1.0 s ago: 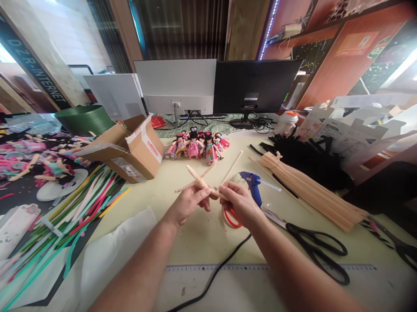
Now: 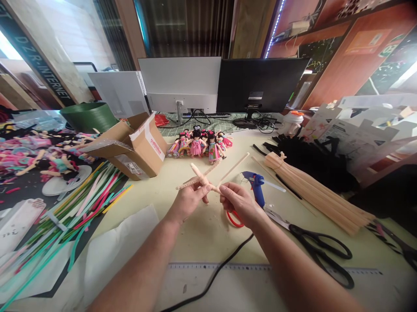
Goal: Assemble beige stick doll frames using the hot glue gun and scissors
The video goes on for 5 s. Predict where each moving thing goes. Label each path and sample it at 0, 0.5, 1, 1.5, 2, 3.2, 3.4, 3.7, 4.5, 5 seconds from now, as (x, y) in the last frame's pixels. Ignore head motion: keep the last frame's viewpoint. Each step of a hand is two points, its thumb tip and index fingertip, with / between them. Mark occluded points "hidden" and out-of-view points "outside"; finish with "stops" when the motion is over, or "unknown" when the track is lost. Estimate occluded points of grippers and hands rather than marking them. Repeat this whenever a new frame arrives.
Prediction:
beige pipe-cleaner doll frame: (205, 183) (208, 183) (206, 183) (209, 185) (205, 181) (195, 173) (196, 175) (198, 182) (201, 184) (202, 183)
large black-handled scissors: (305, 237) (305, 237) (305, 237) (305, 237) (305, 237) (317, 266) (320, 272) (259, 248) (242, 234) (240, 237)
left hand: (212, 185)/(211, 188) (216, 187)/(213, 193) (212, 185)/(213, 190) (215, 188)/(215, 191) (211, 185)/(211, 188) (203, 177)/(203, 179) (203, 179)/(204, 181) (204, 187)/(206, 190) (207, 191)/(208, 198) (210, 193)/(210, 198)

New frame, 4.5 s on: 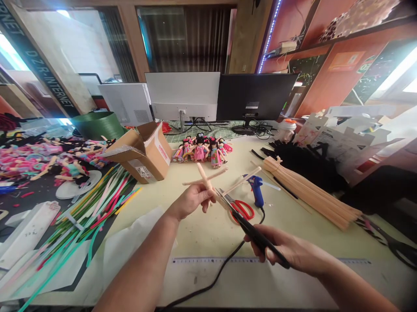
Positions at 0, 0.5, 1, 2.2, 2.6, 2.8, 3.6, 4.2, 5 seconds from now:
beige pipe-cleaner doll frame: (208, 185) (209, 184) (210, 182) (209, 184) (208, 183) (204, 183) (207, 184) (212, 193) (211, 191)
large black-handled scissors: (246, 224) (245, 228) (242, 226) (238, 225) (236, 221) (236, 213) (250, 192) stops
left hand: (214, 190)/(215, 196) (217, 192)/(216, 197) (217, 187)/(215, 189) (222, 195)/(218, 192) (220, 192)/(216, 191) (215, 189)/(211, 188) (216, 189)/(216, 190) (220, 199)/(222, 198) (217, 197)/(217, 202)
right hand: (264, 251)/(248, 243) (258, 255)/(245, 243) (244, 252)/(240, 239) (235, 238)/(241, 240) (234, 233)/(244, 239) (236, 224)/(240, 228) (218, 192)/(219, 198) (224, 201)/(225, 205) (222, 197)/(221, 206)

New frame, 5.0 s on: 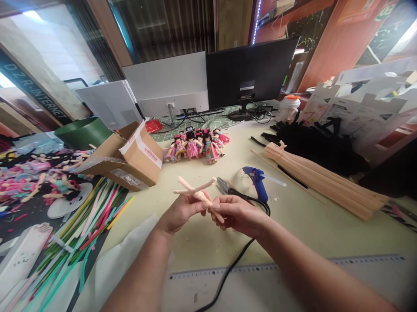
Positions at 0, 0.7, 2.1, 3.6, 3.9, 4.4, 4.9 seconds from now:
beige pipe-cleaner doll frame: (201, 197) (202, 191) (208, 197) (213, 195) (210, 201) (211, 198) (212, 195)
left hand: (209, 204)/(209, 209) (206, 192)/(206, 198) (208, 193)/(208, 203) (210, 195)/(209, 195) (207, 199)/(205, 202) (210, 195)/(210, 194) (208, 191)/(206, 191)
right hand: (214, 203)/(214, 214) (211, 203)/(218, 209) (210, 202)/(218, 212) (211, 199)/(210, 199) (210, 207)/(214, 211) (210, 202)/(212, 203) (213, 198)/(215, 202)

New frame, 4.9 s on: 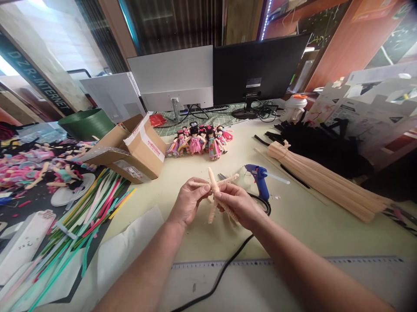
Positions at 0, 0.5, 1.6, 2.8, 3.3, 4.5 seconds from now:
beige pipe-cleaner doll frame: (215, 190) (207, 188) (211, 188) (204, 180) (222, 190) (229, 181)
left hand: (211, 186)/(209, 186) (207, 183)/(207, 188) (215, 192)/(212, 194) (206, 181)/(210, 184) (223, 195)/(231, 200) (225, 193)/(225, 205)
right hand: (216, 192)/(217, 197) (212, 197)/(214, 203) (213, 200)/(219, 205) (214, 191)/(215, 204) (221, 190)/(215, 191) (224, 184)/(221, 191)

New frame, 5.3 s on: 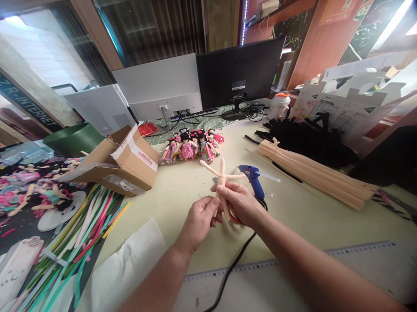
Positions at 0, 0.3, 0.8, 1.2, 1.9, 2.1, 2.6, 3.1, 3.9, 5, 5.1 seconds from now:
beige pipe-cleaner doll frame: (221, 184) (219, 184) (215, 186) (205, 195) (203, 194) (201, 193) (203, 192) (198, 190) (191, 187) (183, 187) (183, 187)
large black-handled scissors: (259, 202) (259, 202) (259, 202) (259, 202) (259, 202) (259, 202) (259, 202) (259, 202) (230, 204) (239, 223) (263, 238)
left hand: (218, 198)/(222, 212) (218, 198)/(220, 207) (214, 196)/(216, 209) (208, 193)/(209, 198) (206, 192)/(206, 196) (205, 191)/(204, 197) (207, 192)/(207, 197) (201, 189)/(199, 193) (195, 187)/(194, 190) (187, 187)/(185, 187) (188, 188)/(186, 187)
right hand: (218, 186)/(213, 192) (219, 187)/(212, 189) (214, 196)/(213, 191) (208, 210)/(207, 199) (211, 197)/(210, 199) (208, 203)/(213, 206) (210, 201)/(216, 210) (208, 206)/(213, 214) (220, 190)/(218, 191) (269, 250)/(251, 218) (312, 282)/(281, 234)

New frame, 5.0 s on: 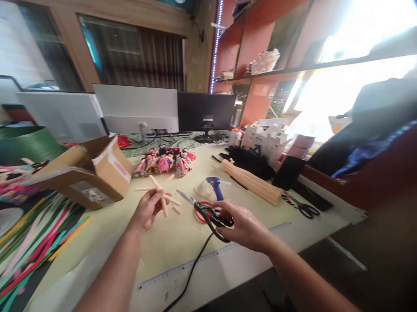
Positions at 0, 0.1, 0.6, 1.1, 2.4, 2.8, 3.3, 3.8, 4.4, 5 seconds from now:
beige pipe-cleaner doll frame: (160, 192) (160, 192) (161, 193) (162, 193) (151, 187) (159, 195) (162, 195) (162, 195) (147, 195) (146, 192)
large black-handled scissors: (205, 213) (219, 220) (305, 216) (285, 224) (260, 210) stops
beige pipe-cleaner offcut: (176, 209) (176, 209) (176, 209) (176, 209) (176, 209) (183, 212) (184, 216) (185, 218) (182, 209) (181, 215)
left hand: (165, 191)/(162, 192) (165, 192)/(162, 192) (164, 194)/(164, 193) (165, 194)/(165, 193) (154, 185)/(154, 188) (170, 192)/(171, 194) (176, 194)/(175, 197) (175, 195)/(173, 195) (157, 185)/(153, 188) (156, 185)/(153, 187)
right hand: (223, 228)/(213, 208) (244, 238)/(229, 214) (323, 234)/(318, 218) (301, 237)/(295, 220) (191, 196)/(184, 193) (180, 204)/(171, 201) (181, 208)/(175, 211) (181, 209)/(175, 211) (185, 201)/(182, 206) (184, 200)/(177, 199)

